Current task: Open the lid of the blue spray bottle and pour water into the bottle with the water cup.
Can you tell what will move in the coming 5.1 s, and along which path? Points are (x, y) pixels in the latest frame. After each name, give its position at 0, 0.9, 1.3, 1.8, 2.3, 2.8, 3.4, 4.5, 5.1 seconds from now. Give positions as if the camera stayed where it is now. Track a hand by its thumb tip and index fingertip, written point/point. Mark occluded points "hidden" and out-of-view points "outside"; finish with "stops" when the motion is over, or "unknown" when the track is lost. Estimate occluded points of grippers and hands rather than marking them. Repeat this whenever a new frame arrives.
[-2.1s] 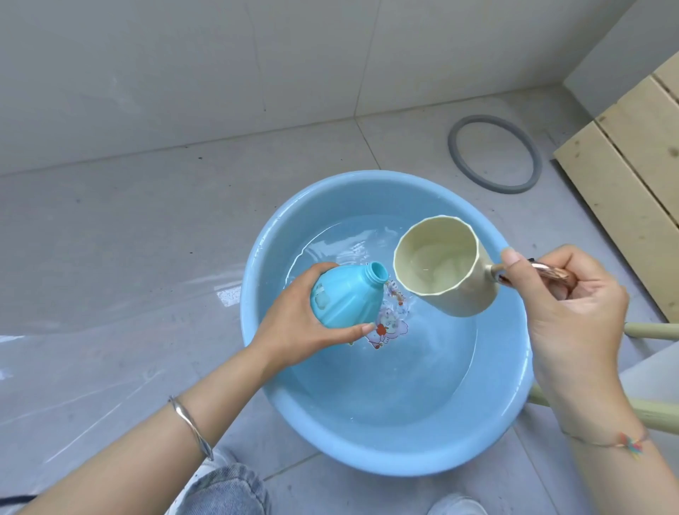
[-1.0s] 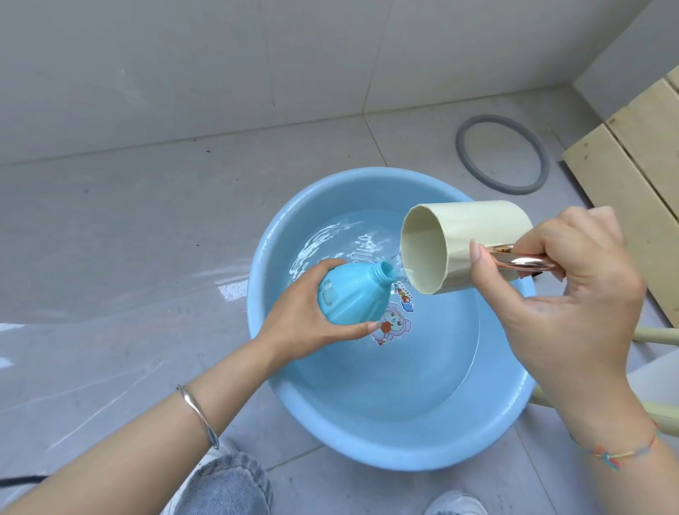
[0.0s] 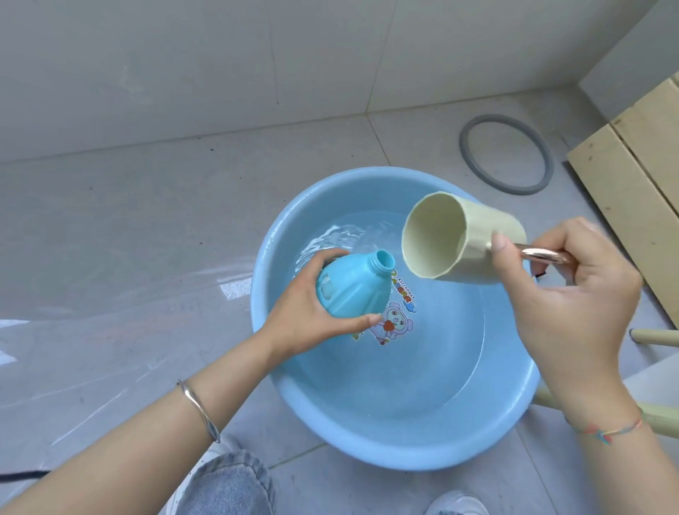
cream mug with rose-gold ring handle: (459, 239) (433, 321) (441, 298) (453, 262) (460, 252) (462, 247) (455, 241) (450, 317) (440, 317)
right hand: (500, 234)/(527, 274) (434, 311)/(460, 328) (480, 283)/(496, 315) (509, 252)/(531, 291) (498, 245)/(535, 288) (492, 240)/(523, 278) (468, 241)/(501, 279) (455, 310)/(479, 328) (462, 301)/(490, 328)

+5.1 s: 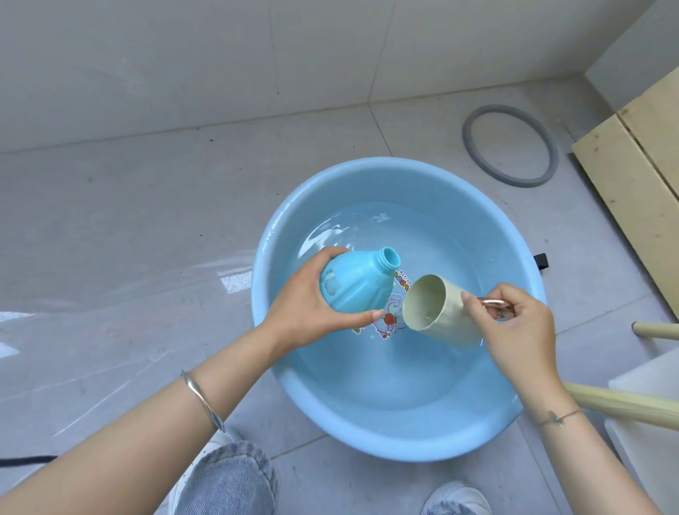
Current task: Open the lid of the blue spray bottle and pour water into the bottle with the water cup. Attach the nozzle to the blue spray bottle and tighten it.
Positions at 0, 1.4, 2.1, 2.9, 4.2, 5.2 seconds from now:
blue spray bottle: (356, 281) (358, 282) (358, 281) (422, 222) hidden hidden
cream mug with rose-gold ring handle: (442, 310) (455, 225) (447, 217) outside hidden hidden
left hand: (381, 316)/(356, 258) (383, 319)/(358, 258) (382, 317)/(358, 259) (470, 276)/(426, 175) unknown
right hand: (464, 293)/(493, 321) (476, 228)/(506, 271) (466, 230)/(496, 275) outside unknown

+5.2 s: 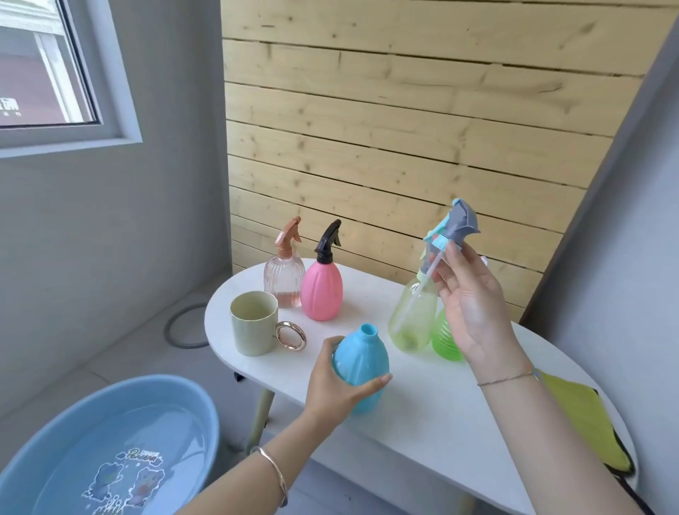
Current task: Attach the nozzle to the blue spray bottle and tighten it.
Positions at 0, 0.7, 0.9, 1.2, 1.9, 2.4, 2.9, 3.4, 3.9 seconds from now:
gray and blue spray nozzle: (455, 225) (367, 298) (367, 305) (371, 308) (372, 318) (372, 321) (362, 308) (367, 307) (369, 308)
left hand: (391, 379)/(355, 342) (377, 398)/(353, 338) (373, 397)/(352, 338) (373, 397)/(350, 339) (375, 396)/(351, 339) (374, 396)/(350, 339) (375, 395)/(350, 340) (374, 398)/(353, 341) (367, 399)/(355, 338)
right hand: (449, 245)/(444, 238) (365, 332)/(363, 310) (363, 339)/(361, 318) (358, 340)/(366, 322) (360, 311)/(376, 304) (396, 327)/(357, 300) (370, 280)/(378, 311) (360, 340)/(356, 327) (363, 343)/(356, 321)

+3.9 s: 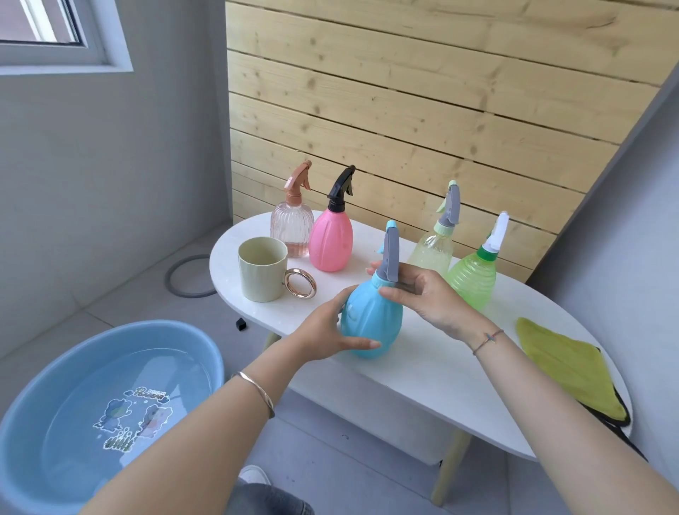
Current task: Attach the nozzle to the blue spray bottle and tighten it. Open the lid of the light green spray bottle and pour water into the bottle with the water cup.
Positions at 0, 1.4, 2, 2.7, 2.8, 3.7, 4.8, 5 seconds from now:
blue spray bottle: (371, 317) (372, 253) (375, 244) stops
gray and blue spray nozzle: (389, 254) (390, 202) stops
translucent light green spray bottle: (431, 257) (431, 257) (431, 257) (414, 276) (414, 278) (411, 284) (410, 267) (409, 263)
gray and pale green spray nozzle: (450, 207) (450, 207) (450, 207) (471, 193) (468, 190) (459, 163) (477, 151) (483, 146)
left hand: (378, 346)/(367, 289) (350, 233)/(326, 207) (389, 249)/(358, 221) (447, 288)/(405, 249) (442, 292)/(405, 259) (426, 239)/(428, 251) (416, 223)/(419, 237) (435, 221)/(413, 230)
right hand: (379, 291)/(371, 269) (376, 223)/(377, 211) (430, 234)/(463, 222) (438, 212)/(448, 203) (436, 208)/(443, 198) (452, 183)/(424, 181) (452, 170)/(426, 172) (452, 170)/(436, 168)

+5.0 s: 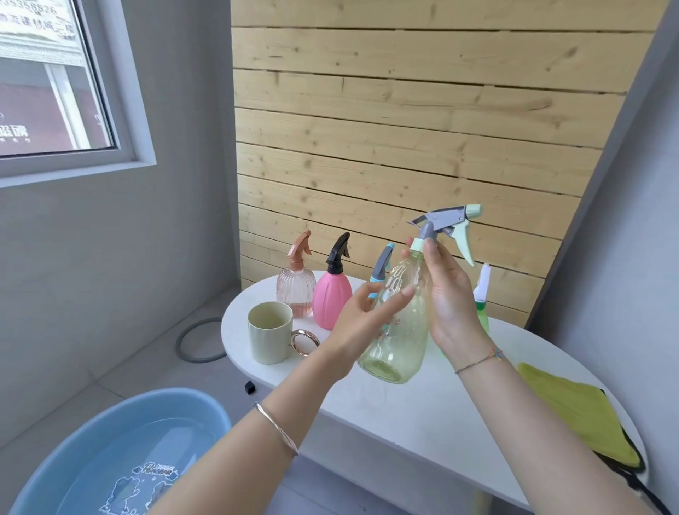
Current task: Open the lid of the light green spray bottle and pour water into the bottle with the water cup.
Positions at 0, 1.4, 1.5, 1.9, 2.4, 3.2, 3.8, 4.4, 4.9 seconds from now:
cream mug with rose-gold ring handle: (271, 332) (271, 332) (271, 332) (271, 332) (271, 332) (275, 331) (161, 362) (166, 452) (180, 466)
translucent light green spray bottle: (398, 321) (371, 357) (363, 367) (353, 366) (336, 369) (215, 364) (48, 421) (68, 481) (87, 505)
gray and pale green spray nozzle: (445, 222) (480, 188) (490, 204) (404, 314) (383, 366) (380, 371) hidden hidden hidden
left hand: (413, 285)/(401, 290) (390, 325)/(385, 324) (383, 336)/(379, 335) (367, 337)/(365, 331) (352, 341)/(347, 331) (235, 347)/(221, 333) (78, 404)/(39, 401) (90, 458)/(65, 460) (103, 495)/(85, 488)
right hand: (424, 241)/(412, 239) (462, 204)/(462, 203) (472, 219)/(471, 221) (414, 328)/(413, 316) (391, 370)/(395, 363) (302, 330)/(297, 343) (178, 332)/(181, 349) (156, 431)/(174, 438) (172, 453)/(185, 451)

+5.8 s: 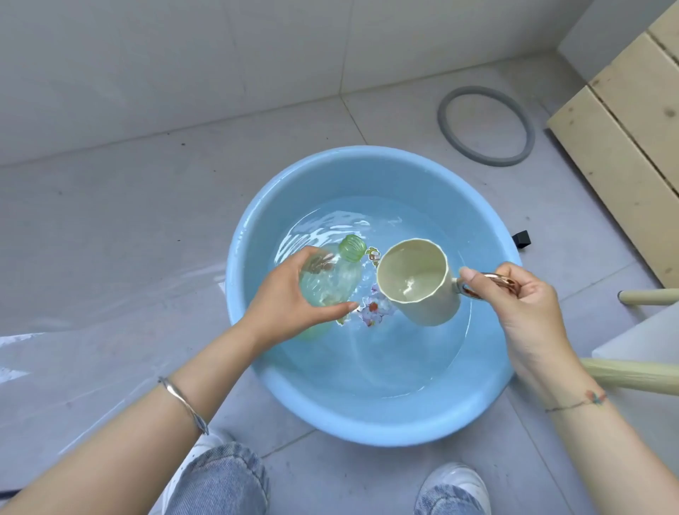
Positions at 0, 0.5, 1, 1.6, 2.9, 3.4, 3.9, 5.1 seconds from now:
cream mug with rose-gold ring handle: (418, 280) (420, 260) (425, 251) (416, 243) (383, 212) (390, 212) (422, 291) (400, 241)
right hand: (457, 271)/(493, 290) (476, 243)/(509, 271) (477, 233)/(523, 260) (470, 227)/(521, 253) (418, 231)/(457, 252) (427, 228)/(463, 254) (432, 291)/(455, 296) (469, 224)/(505, 259)

